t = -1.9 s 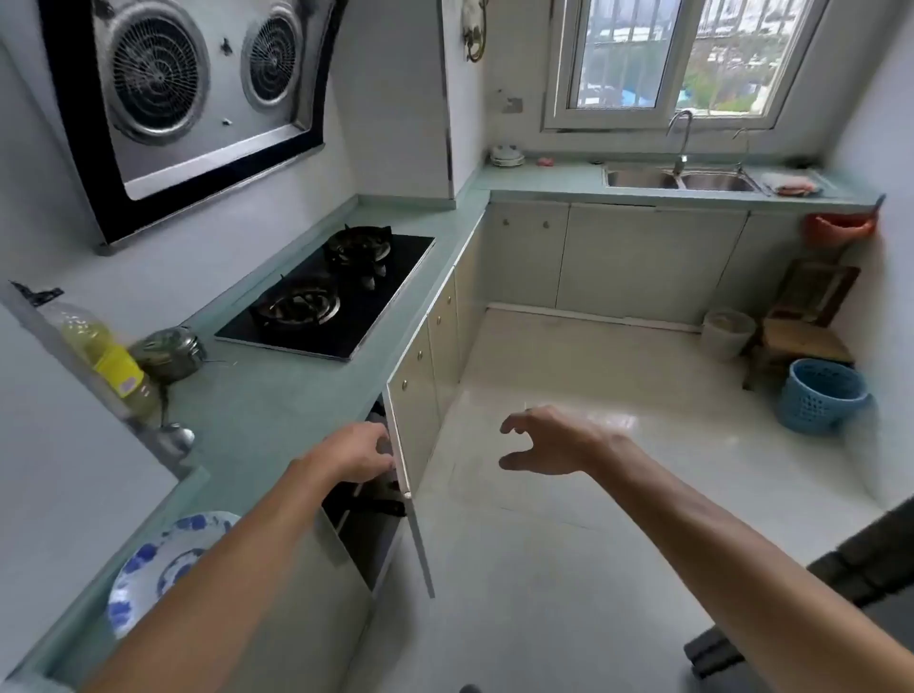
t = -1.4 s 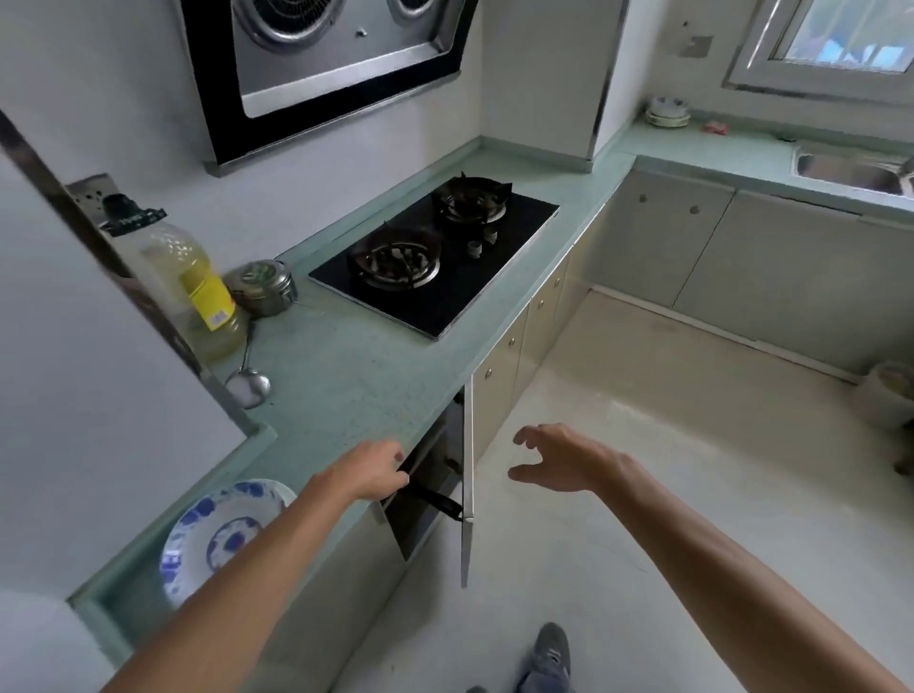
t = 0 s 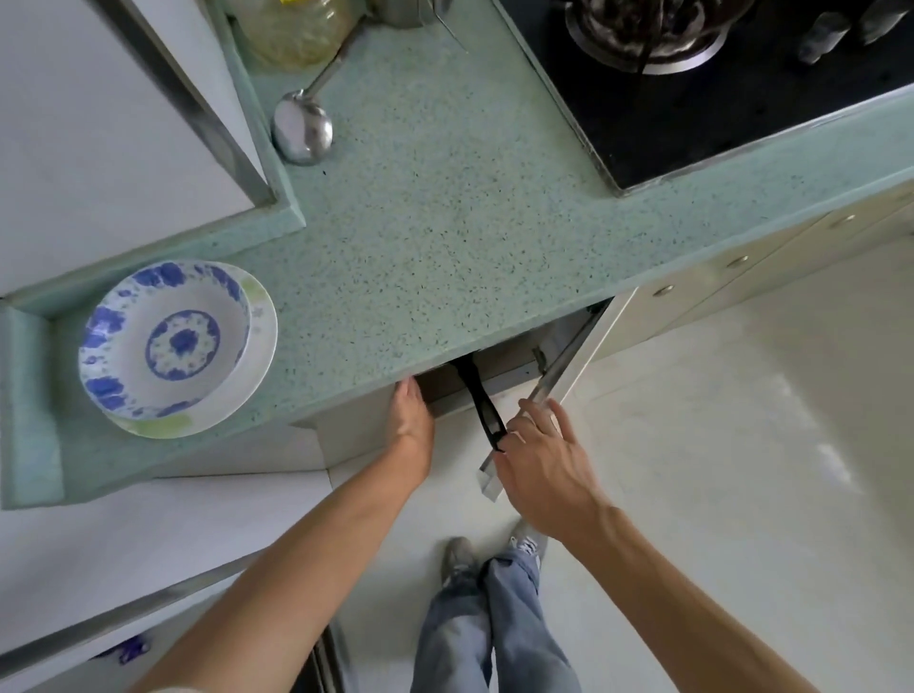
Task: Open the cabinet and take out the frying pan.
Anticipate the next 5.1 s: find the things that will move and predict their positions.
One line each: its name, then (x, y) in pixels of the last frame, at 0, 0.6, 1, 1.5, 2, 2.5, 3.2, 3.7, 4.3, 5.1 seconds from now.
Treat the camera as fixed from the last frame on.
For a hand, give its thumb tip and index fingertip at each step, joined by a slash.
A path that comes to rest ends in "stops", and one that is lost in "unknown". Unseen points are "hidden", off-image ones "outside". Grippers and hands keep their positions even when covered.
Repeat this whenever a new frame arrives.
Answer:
black frying pan: (468, 372) (468, 372) (468, 372) (468, 372) (468, 372) (452, 367) (467, 371) (455, 379) (510, 513) outside
beige cabinet door: (336, 432) (292, 476) (264, 491) (268, 539) (224, 581) stops
beige cabinet door: (560, 379) (574, 394) (620, 389) (644, 381) (664, 397) stops
left hand: (415, 425)/(417, 386) (430, 542)/(422, 518) (412, 615)/(401, 577) outside (431, 589)/(411, 576) (439, 443)/(437, 451) (417, 362)/(422, 360) (433, 429)/(417, 413) (483, 583)/(455, 560) outside/(631, 687)
right hand: (500, 455)/(509, 465) (550, 502)/(556, 486) (695, 588)/(689, 531) (677, 636)/(674, 598) (559, 554)/(561, 532) (490, 448)/(492, 421) (476, 410)/(483, 416) (504, 482)/(503, 488) (594, 680)/outside outside

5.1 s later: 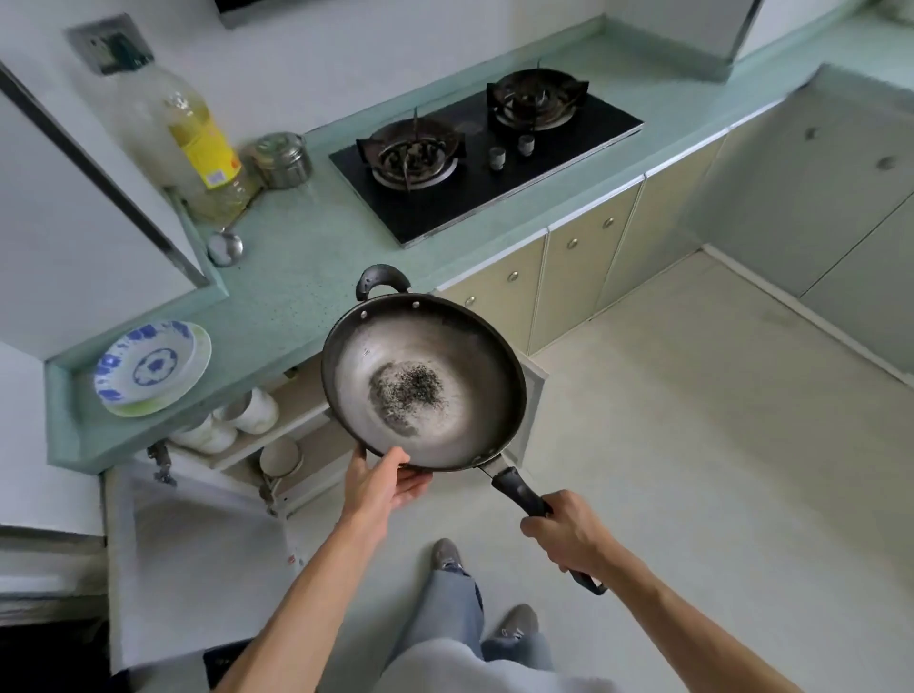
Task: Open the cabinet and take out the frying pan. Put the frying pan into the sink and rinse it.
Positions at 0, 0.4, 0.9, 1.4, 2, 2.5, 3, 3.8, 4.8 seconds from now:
black frying pan: (424, 381) (484, 257) (604, 109) (745, 60) outside outside outside outside outside
left hand: (406, 460)/(385, 437) (459, 343)/(445, 321) (557, 195)/(539, 174) (680, 143)/(668, 122) (863, 69)/(837, 67) outside outside outside outside
right hand: (533, 531)/(547, 539) (578, 421)/(588, 427) (637, 265)/(662, 280) (747, 218)/(771, 232) (909, 151)/outside outside outside outside outside

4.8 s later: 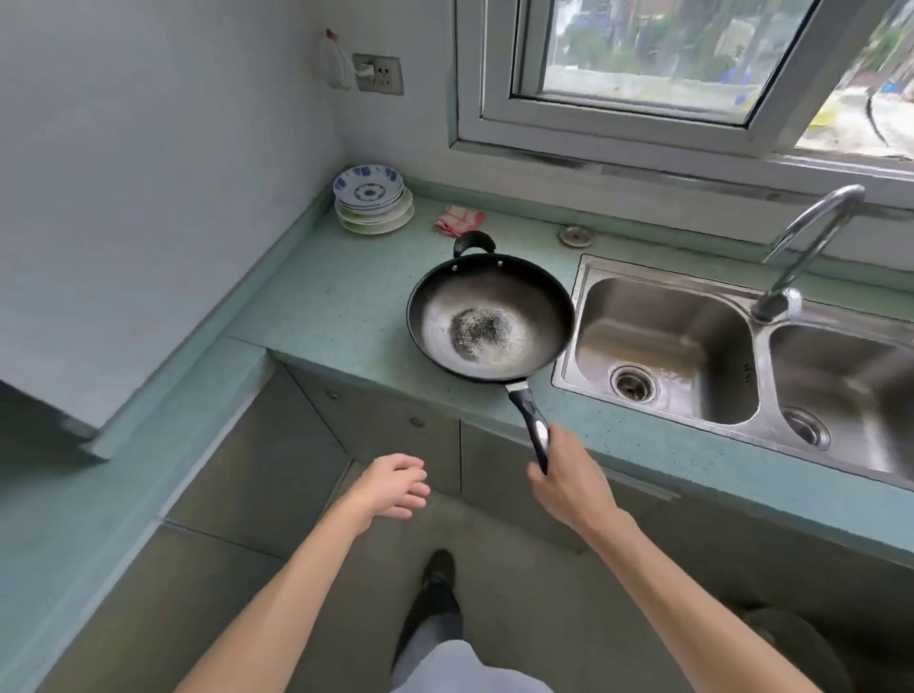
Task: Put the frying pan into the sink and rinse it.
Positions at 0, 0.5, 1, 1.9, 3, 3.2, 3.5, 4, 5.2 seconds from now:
left hand: (420, 472)/(424, 468) outside outside unknown
right hand: (537, 463)/(546, 447) (472, 614)/(475, 587) outside unknown

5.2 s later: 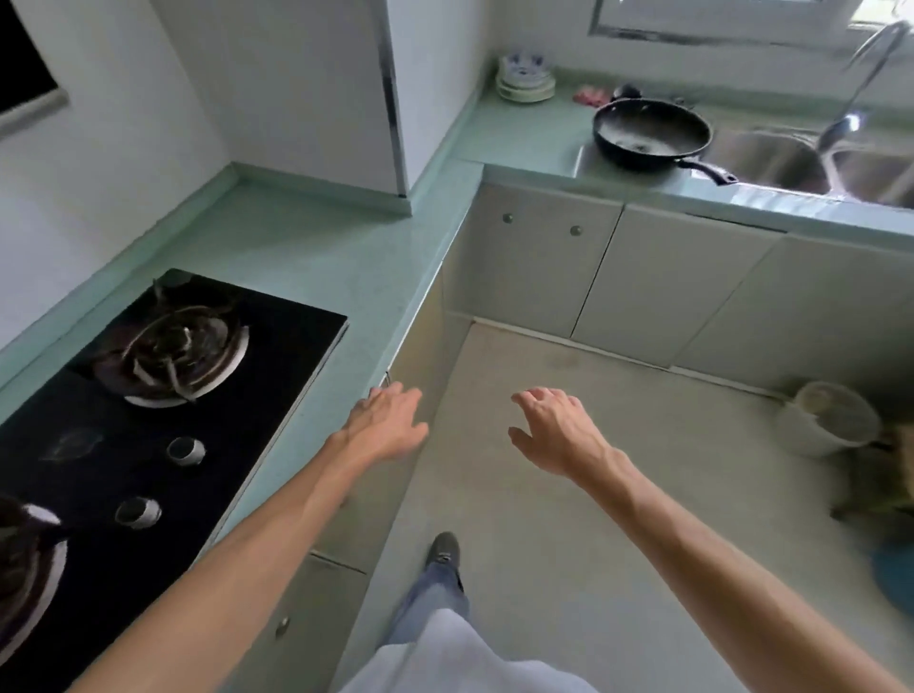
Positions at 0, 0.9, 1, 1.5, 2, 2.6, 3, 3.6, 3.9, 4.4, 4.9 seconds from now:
black frying pan: (651, 131) (651, 131) (651, 131) (651, 131) (662, 125) (746, 107) (801, 119) (794, 126) (797, 123) (823, 107) (823, 107)
chrome gooseneck faucet with lever: (861, 83) (861, 83) (861, 83) (861, 83) (861, 83) (861, 83) (861, 83) (861, 83) (861, 83) (881, 79) (878, 84)
left hand: (420, 421)/(412, 401) (617, 177)/(618, 170) (638, 163)/(638, 158) (660, 139)/(651, 136) (622, 127)/(627, 120) (702, 119)/(682, 103) (749, 128)/(737, 120) (734, 146)/(722, 131) (736, 145)/(721, 136) (906, 37)/(894, 53) (905, 51)/(900, 58)
right hand: (510, 429)/(518, 401) (692, 194)/(702, 188) (710, 181)/(720, 176) (727, 159)/(734, 158) (712, 165)/(715, 164) (790, 154)/(797, 147) (836, 165)/(838, 166) (817, 168)/(819, 181) (820, 159)/(830, 176) (873, 121)/(875, 132) (890, 115)/(875, 121)

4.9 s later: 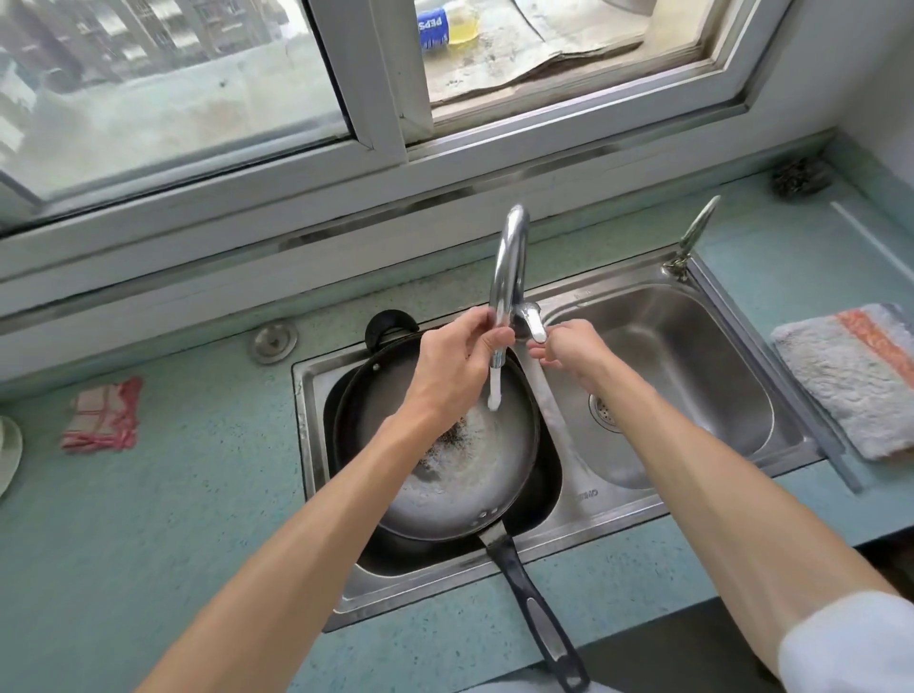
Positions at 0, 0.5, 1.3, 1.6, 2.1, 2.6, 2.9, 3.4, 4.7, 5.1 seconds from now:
black frying pan: (446, 443) (446, 443) (428, 441) (424, 443) (422, 440) (424, 441) (436, 442) (443, 439) (412, 477) (416, 459)
left hand: (505, 327)/(508, 331) (480, 323)/(482, 320) (385, 516)/(366, 512) (389, 518)/(374, 499) (392, 509)/(361, 483) (385, 519)/(370, 487) (396, 526)/(382, 505) (413, 530)/(405, 518) (369, 499)/(339, 483) (356, 518)/(328, 497)
right hand: (557, 356)/(542, 347) (523, 425)/(527, 440) (499, 569)/(519, 567) (497, 573)/(522, 588) (499, 571)/(524, 592) (501, 574)/(523, 602) (513, 593)/(527, 609) (508, 587)/(535, 616) (516, 605)/(544, 636) (521, 589)/(550, 613)

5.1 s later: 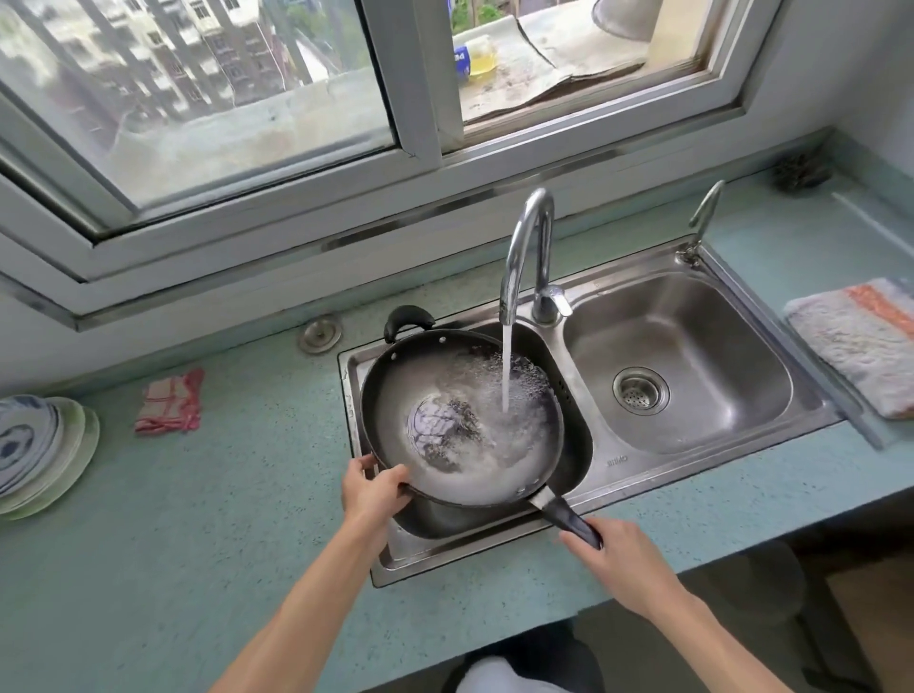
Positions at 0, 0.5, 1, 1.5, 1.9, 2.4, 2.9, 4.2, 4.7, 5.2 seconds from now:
black frying pan: (461, 417) (491, 418) (497, 426) (498, 422) (499, 423) (487, 427) (483, 435) (482, 428) (487, 400) (493, 410)
left hand: (407, 476)/(380, 460) (445, 502)/(429, 477) (452, 514)/(443, 489) (457, 510)/(448, 487) (456, 513)/(451, 491) (452, 507)/(434, 491) (448, 507)/(429, 479) (458, 464)/(395, 438) (454, 425)/(409, 402) (470, 373)/(429, 354)
right hand: (562, 534)/(590, 557) (595, 523)/(622, 538) (602, 533)/(636, 550) (582, 527)/(602, 556) (586, 527)/(610, 559) (596, 512)/(631, 539) (597, 520)/(633, 532) (608, 532)/(630, 537) (598, 514)/(616, 524) (600, 546)/(642, 543)

